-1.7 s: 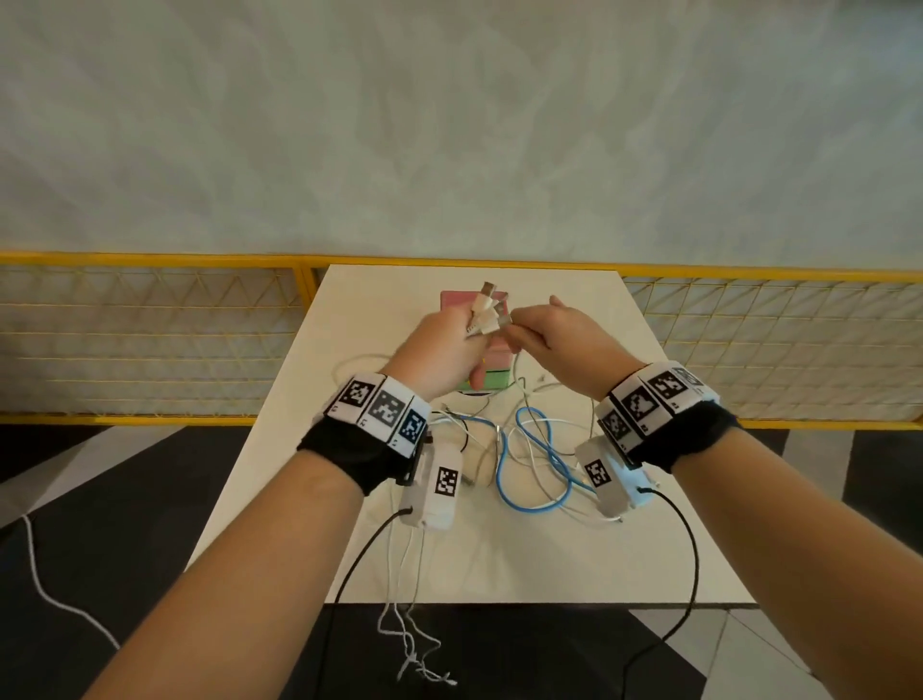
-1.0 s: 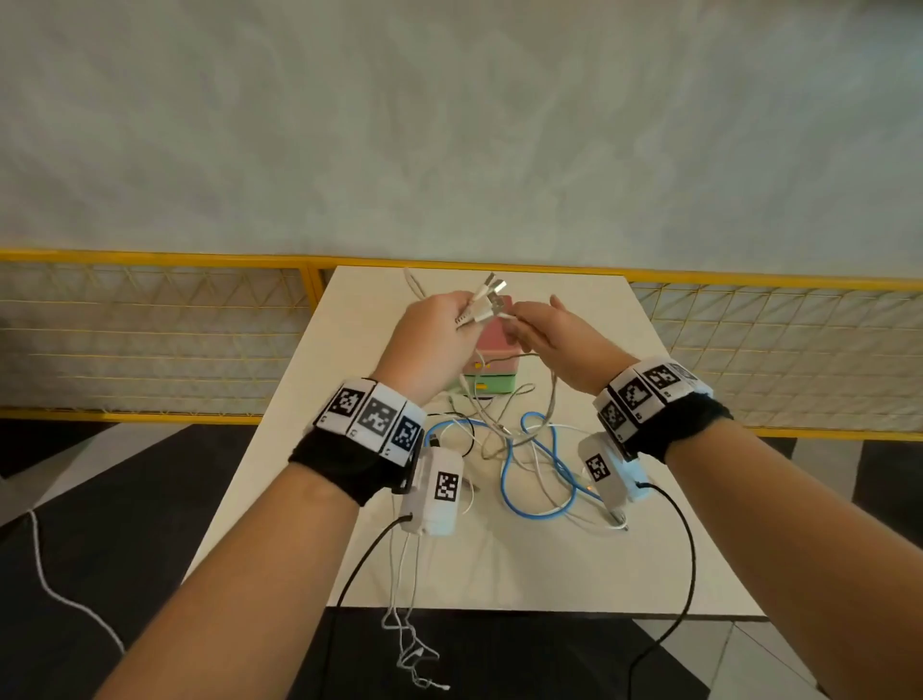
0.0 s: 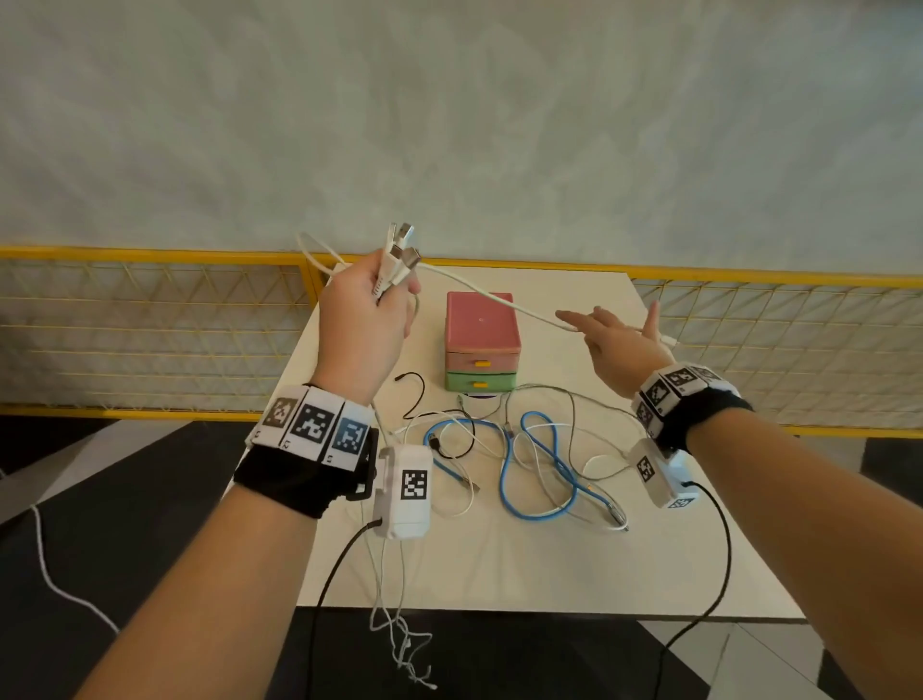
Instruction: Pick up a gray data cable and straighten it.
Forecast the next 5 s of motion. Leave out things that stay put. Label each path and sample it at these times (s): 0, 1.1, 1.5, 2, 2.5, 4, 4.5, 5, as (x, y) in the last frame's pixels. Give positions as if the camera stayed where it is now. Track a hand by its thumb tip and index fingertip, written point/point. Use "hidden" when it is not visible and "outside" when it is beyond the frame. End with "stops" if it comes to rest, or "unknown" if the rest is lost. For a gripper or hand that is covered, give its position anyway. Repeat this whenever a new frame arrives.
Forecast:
bundle of data cables: (381, 300) (443, 355) (479, 400) (478, 393) (512, 466) (430, 382) (451, 414) (386, 365)
light gray data cable: (512, 305) (569, 572) (528, 574) (505, 499) (535, 601) hidden hidden hidden
left hand: (406, 259)/(415, 293) (499, 309)/(489, 376) (524, 350)/(561, 418) (504, 284)/(526, 362) (567, 370)/(583, 438) (420, 229)/(420, 313) (475, 287)/(464, 359) (367, 221)/(373, 301)
right hand: (599, 334)/(562, 308) (547, 541)/(586, 541) (519, 482)/(533, 472) (504, 515)/(509, 536) (499, 514)/(488, 487) (502, 515)/(503, 524) (479, 509)/(476, 516) (488, 561)/(491, 556)

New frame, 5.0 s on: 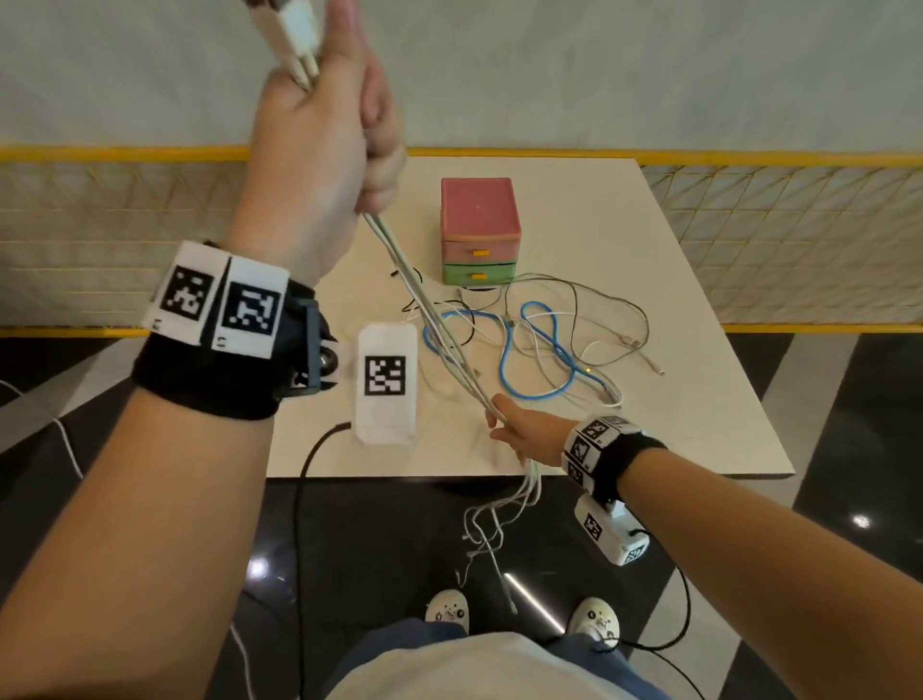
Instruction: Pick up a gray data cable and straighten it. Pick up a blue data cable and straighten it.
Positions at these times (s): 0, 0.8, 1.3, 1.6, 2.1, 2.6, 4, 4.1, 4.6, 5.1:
bundle of data cables: (378, 225) (497, 329) (520, 300) (536, 293) (519, 283) (495, 205) (404, 164) (404, 172) (479, 218) (421, 164)
blue data cable: (519, 346) (535, 350) (536, 347) (549, 342) (523, 326) (525, 279) (529, 190) (537, 193) (552, 261) (497, 158)
left hand: (338, 10)/(354, 112) (527, 227)/(516, 284) (567, 252)/(581, 274) (587, 257)/(574, 300) (566, 230)/(566, 255) (507, 91)/(511, 152) (420, 77)/(438, 125) (423, 93)/(440, 131) (515, 195)/(520, 199) (437, 106)/(451, 82)
right hand: (490, 431)/(492, 427) (605, 392)/(587, 387) (587, 304)/(579, 289) (574, 280)/(607, 253) (546, 278)/(530, 287) (534, 310)/(532, 321) (563, 233)/(559, 243) (562, 239)/(560, 251) (531, 189)/(536, 190) (564, 184)/(553, 195)

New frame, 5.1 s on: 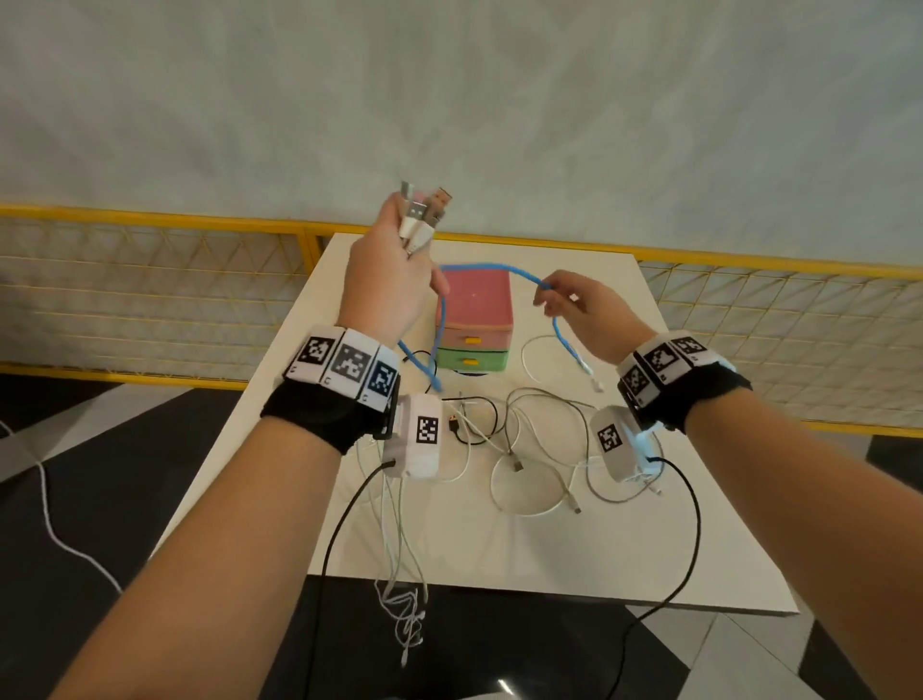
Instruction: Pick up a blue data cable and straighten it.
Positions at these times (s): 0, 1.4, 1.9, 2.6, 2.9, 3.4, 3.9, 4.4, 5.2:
bundle of data cables: (404, 274) (492, 421) (482, 451) (509, 469) (509, 457) (500, 440) (447, 386) (396, 365) (433, 432)
blue data cable: (483, 267) (521, 591) (514, 589) (504, 581) (494, 583) (499, 538) (481, 465) (447, 446) (440, 481)
left hand: (423, 225)/(437, 207) (541, 282)/(599, 368) (544, 306)/(602, 382) (521, 308)/(537, 378) (511, 325)/(542, 335) (541, 319)/(536, 381) (468, 251)/(419, 304) (398, 233)/(351, 285) (478, 362)/(448, 393)
right hand: (547, 294)/(537, 303) (488, 479)/(479, 496) (500, 526)/(493, 473) (491, 420)/(482, 460) (491, 406)/(472, 440) (487, 381)/(477, 404) (473, 481)/(478, 487) (488, 572)/(488, 571) (515, 470)/(503, 456)

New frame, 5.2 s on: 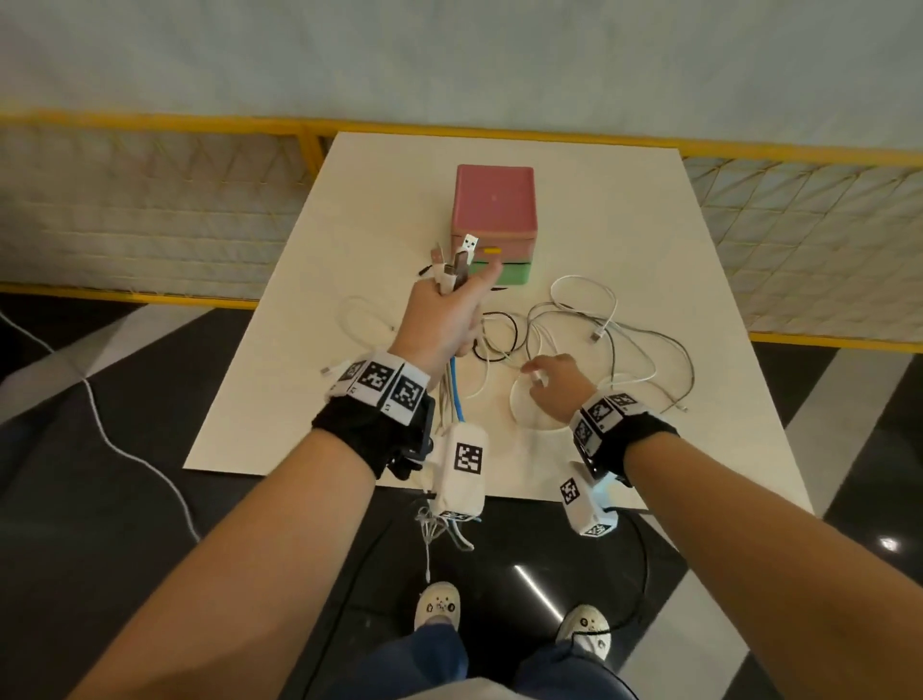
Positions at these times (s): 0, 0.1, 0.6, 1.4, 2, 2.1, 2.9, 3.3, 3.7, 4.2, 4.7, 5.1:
bundle of data cables: (448, 346) (450, 349) (437, 313) (482, 323) (404, 294) (428, 304) (461, 285) (409, 262) (399, 271) (419, 333) (498, 424) (500, 338)
blue data cable: (456, 397) (456, 395) (451, 378) (487, 402) (428, 362) (442, 391) (436, 483) (428, 463) (424, 449) (432, 396) (498, 461) (521, 409)
dark gray data cable: (627, 328) (627, 328) (640, 328) (517, 302) (566, 232) (551, 209) (534, 232) (524, 203) (555, 183) (546, 444) (477, 488) (500, 419)
left hand: (497, 269)/(464, 304) (490, 274)/(457, 308) (445, 210)/(464, 271) (509, 220)/(525, 286) (399, 156)/(449, 162) (458, 169)/(497, 158) (520, 198)/(523, 248) (442, 167)/(449, 157) (437, 157)/(446, 195) (461, 178)/(474, 279) (626, 270)/(646, 372) (547, 160)/(573, 289)
right hand: (535, 386)/(522, 372) (532, 388)/(518, 373) (539, 350)/(527, 347) (525, 314)/(513, 336) (600, 234)/(597, 248) (575, 212)/(575, 220) (533, 217)/(525, 225) (557, 202)/(552, 218) (618, 192)/(608, 218) (550, 423)/(586, 453) (499, 397)/(491, 393) (523, 425)/(520, 428)

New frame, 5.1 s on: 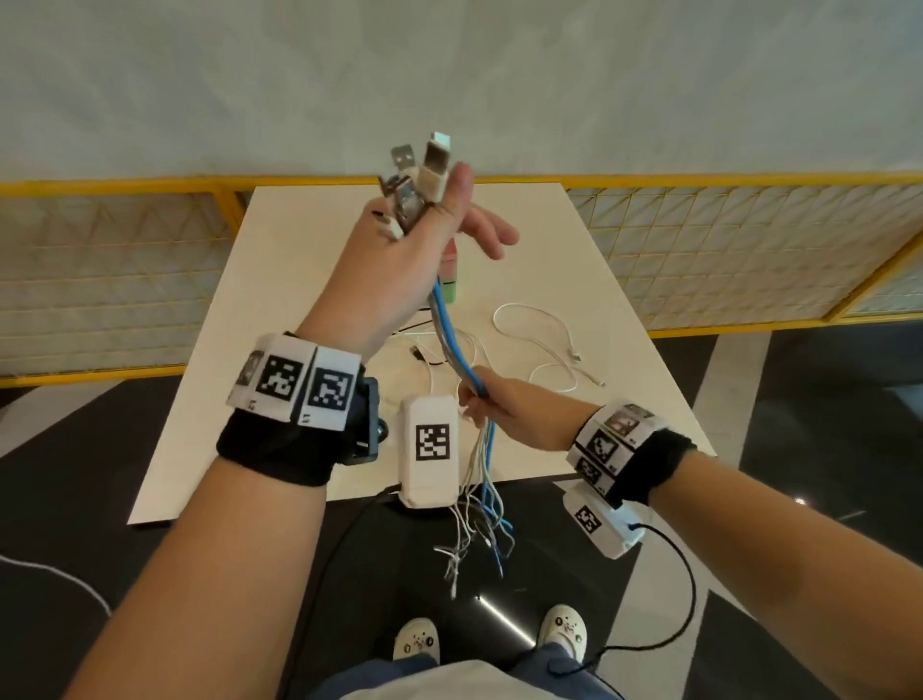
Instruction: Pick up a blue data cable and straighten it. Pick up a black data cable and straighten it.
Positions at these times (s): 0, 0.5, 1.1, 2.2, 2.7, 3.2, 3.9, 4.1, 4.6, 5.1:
bundle of data cables: (443, 318) (490, 361) (481, 389) (466, 275) (386, 250) (417, 316) (435, 330) (452, 333) (451, 320) (420, 257)
blue data cable: (469, 372) (500, 447) (486, 414) (495, 362) (431, 303) (425, 349) (438, 481) (446, 377) (455, 355) (435, 302)
white data cable: (299, 347) (299, 347) (299, 347) hidden hidden (468, 376) (446, 364) (464, 359) (466, 327) (468, 309)
left hand: (459, 167)/(492, 256) (524, 286)/(487, 187) (482, 246)/(515, 243) (442, 169)/(456, 227) (394, 43)/(389, 126) (466, 217)/(458, 259) (481, 262)/(489, 285) (507, 277)/(508, 315) (491, 249)/(500, 248) (433, 138)/(461, 134)
right hand: (472, 401)/(470, 405) (457, 324)/(461, 347) (443, 334)/(449, 341) (453, 280)/(444, 292) (458, 406)/(465, 407) (524, 400)/(515, 402) (509, 313)/(499, 311) (508, 271)/(506, 257) (484, 297)/(468, 302) (503, 325)/(515, 348)

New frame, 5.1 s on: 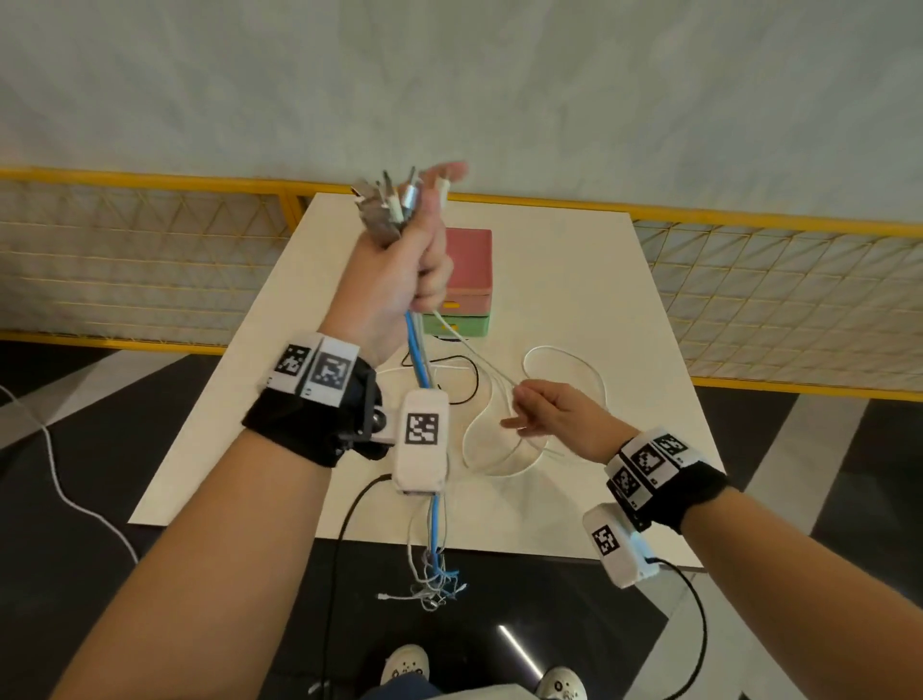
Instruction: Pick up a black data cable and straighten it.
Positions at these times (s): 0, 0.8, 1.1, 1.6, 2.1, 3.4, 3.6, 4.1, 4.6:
bundle of data cables: (412, 320) (384, 322) (371, 329) (410, 354) (381, 362) (549, 453) (564, 452) (449, 361) (451, 374)
blue data cable: (423, 372) (393, 380) (380, 387) (410, 405) (396, 413) (575, 548) (577, 547) (489, 425) (469, 442)
white data cable: (483, 361) (507, 247) (503, 299) (543, 246) (603, 234) (547, 534) (555, 535) hidden hidden
left hand: (440, 193)/(474, 189) (415, 184)/(422, 234) (398, 192)/(417, 210) (477, 257)/(481, 284) (420, 219)/(430, 214) (567, 300)/(569, 303) (617, 362)/(593, 354) (447, 166)/(425, 268) (473, 231)/(458, 308)
right hand: (515, 388)/(524, 417) (556, 277)/(554, 299) (555, 292)/(552, 308) (565, 250)/(558, 253) (617, 252)/(608, 278) (513, 404)/(513, 433) (521, 392)/(521, 416) (501, 475)/(506, 476) (560, 477)/(537, 445)

